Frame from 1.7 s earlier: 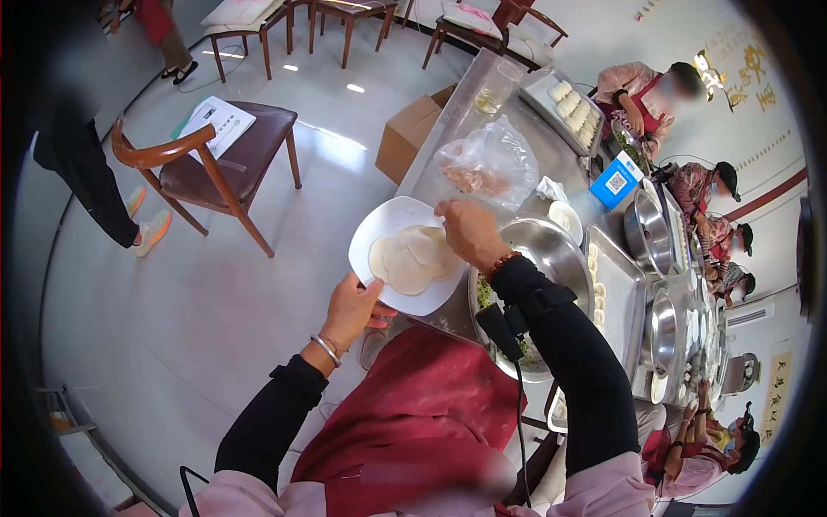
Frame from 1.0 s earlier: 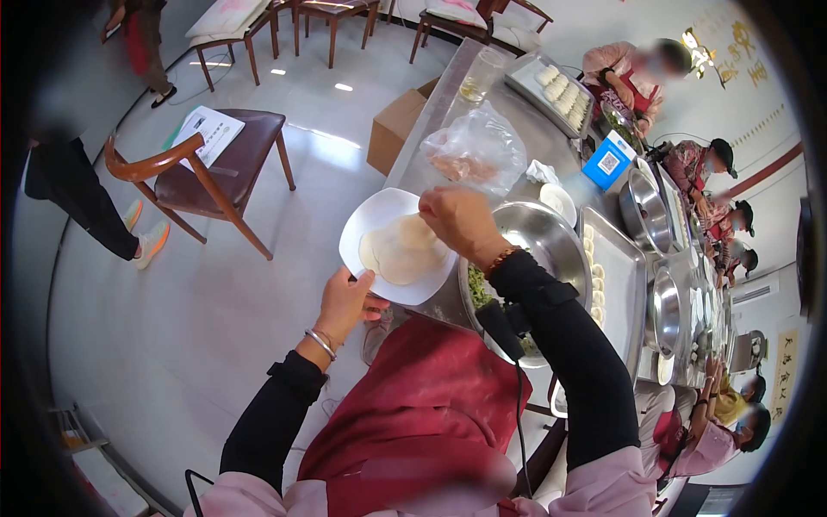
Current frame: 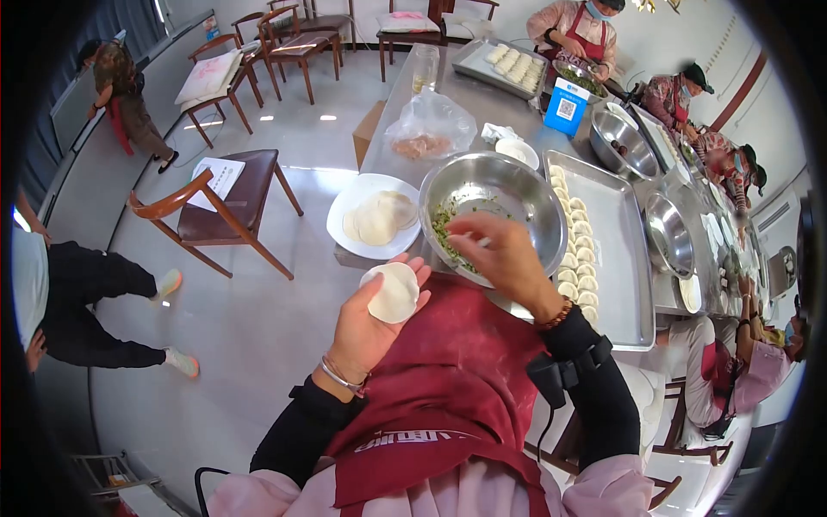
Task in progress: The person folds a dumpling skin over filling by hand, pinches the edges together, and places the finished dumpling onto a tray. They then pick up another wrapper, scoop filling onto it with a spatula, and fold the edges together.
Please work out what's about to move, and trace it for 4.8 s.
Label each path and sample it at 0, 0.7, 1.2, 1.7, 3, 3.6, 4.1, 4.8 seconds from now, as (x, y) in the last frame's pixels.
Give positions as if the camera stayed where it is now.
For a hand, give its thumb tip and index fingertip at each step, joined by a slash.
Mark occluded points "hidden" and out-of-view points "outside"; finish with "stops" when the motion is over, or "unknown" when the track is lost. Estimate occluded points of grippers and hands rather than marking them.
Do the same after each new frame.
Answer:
round dumpling wrapper: (390, 292) (397, 289) (426, 255) (425, 255) (431, 254) (430, 251) (443, 249) (447, 268)
flat metal spatula: hidden (485, 241) (491, 237) (494, 235) (503, 221) (498, 221) (487, 244) (489, 269)
left hand: (369, 270)/(404, 257) (401, 277)/(408, 276) (433, 245)/(436, 242) (428, 245)/(433, 242) (416, 240)/(438, 237) (414, 236)/(437, 234) (422, 236)/(444, 229) (429, 253)/(454, 246)
right hand: (451, 246)/(452, 234) (487, 235)/(488, 230) (494, 221)/(486, 230) (504, 219)/(491, 224) (509, 216)/(500, 217) (507, 214)/(494, 218) (494, 253)/(490, 239) (506, 263)/(491, 262)

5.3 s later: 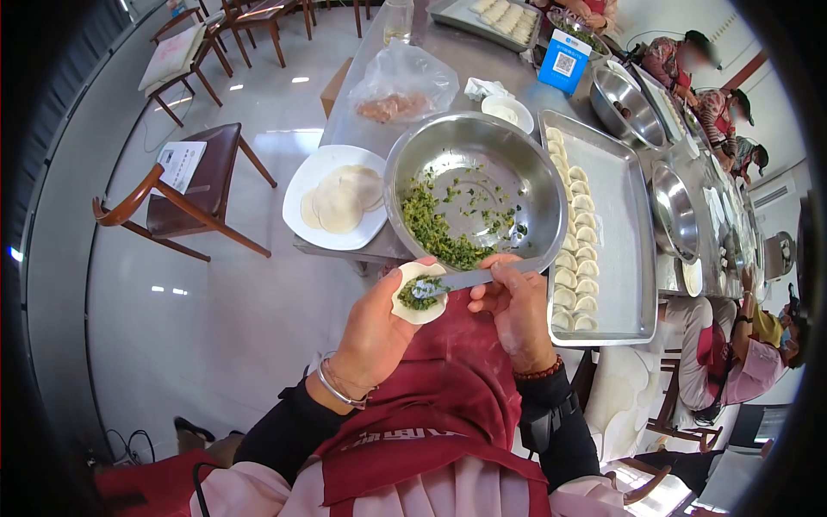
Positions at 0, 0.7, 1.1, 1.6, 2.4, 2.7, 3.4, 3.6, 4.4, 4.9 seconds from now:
round dumpling wrapper: (419, 292) (424, 310) (411, 305) (414, 289) (392, 294) (405, 303) (415, 323) (426, 333) (443, 354) (469, 348)
flat metal spatula: (476, 277) (480, 285) (488, 273) (432, 329) (459, 307) (446, 253) (425, 248) stops
left hand: (396, 271)/(432, 262) (405, 288)/(440, 282) (394, 283)/(430, 279) (387, 266)/(428, 260) (365, 275)/(402, 265) (380, 287)/(412, 279) (396, 306)/(429, 296) (410, 315)/(441, 306) (462, 367)/(467, 334) (480, 357)/(489, 325)
right hand: (499, 265)/(483, 263) (497, 272)/(484, 270) (514, 255)/(502, 255) (448, 362)/(425, 341) (475, 328)/(468, 315) (438, 248)/(435, 235) (456, 328)/(452, 290) (452, 362)/(442, 344) (462, 360)/(464, 349) (482, 366)/(495, 334)

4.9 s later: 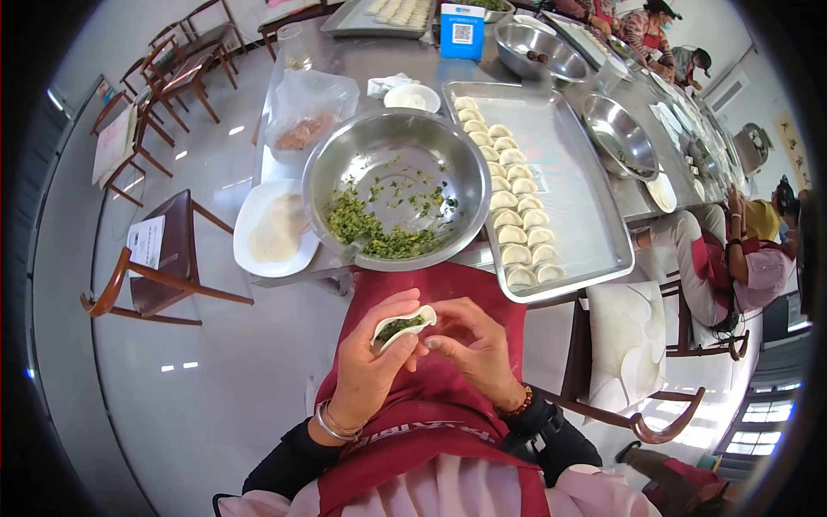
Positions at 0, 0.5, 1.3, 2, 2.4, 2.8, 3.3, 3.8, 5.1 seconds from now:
round dumpling wrapper: (402, 328) (425, 327) (436, 333) (441, 345) (438, 350) (436, 349) (439, 357) stops
left hand: (411, 333)/(413, 301) (438, 335)/(435, 297) (452, 334)/(444, 303) (453, 356)/(453, 314) (450, 356)/(455, 313) (454, 359)/(451, 310) (448, 364)/(456, 320) (447, 360)/(447, 322) (455, 366)/(452, 322)
right hand: (425, 343)/(428, 309) (448, 327)/(448, 316) (462, 333)/(471, 322) (457, 350)/(465, 333) (449, 348)/(460, 335) (452, 352)/(458, 337) (446, 356)/(457, 341) (447, 357)/(457, 343) (450, 367)/(462, 345)

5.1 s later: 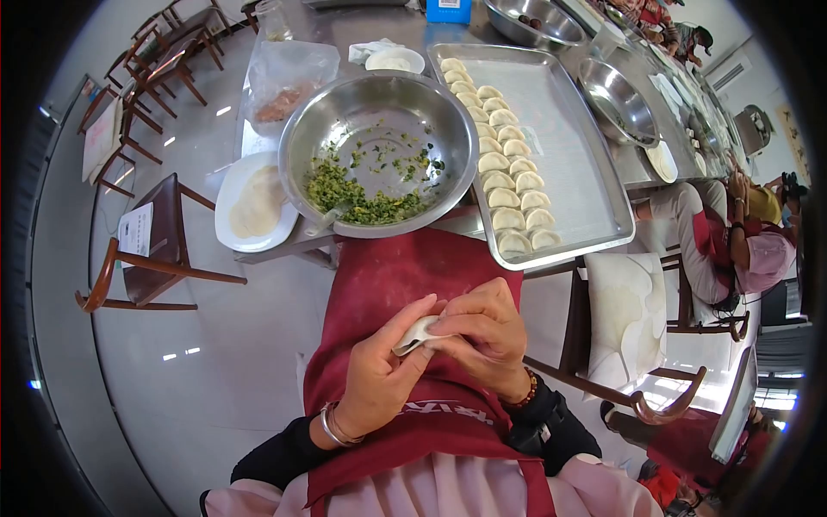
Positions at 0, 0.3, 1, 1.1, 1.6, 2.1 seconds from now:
right hand: (428, 345)/(439, 322) (425, 345)/(437, 327) (429, 342)/(437, 328) (433, 345)/(441, 324) (438, 341)/(449, 308) (430, 336)/(437, 298)

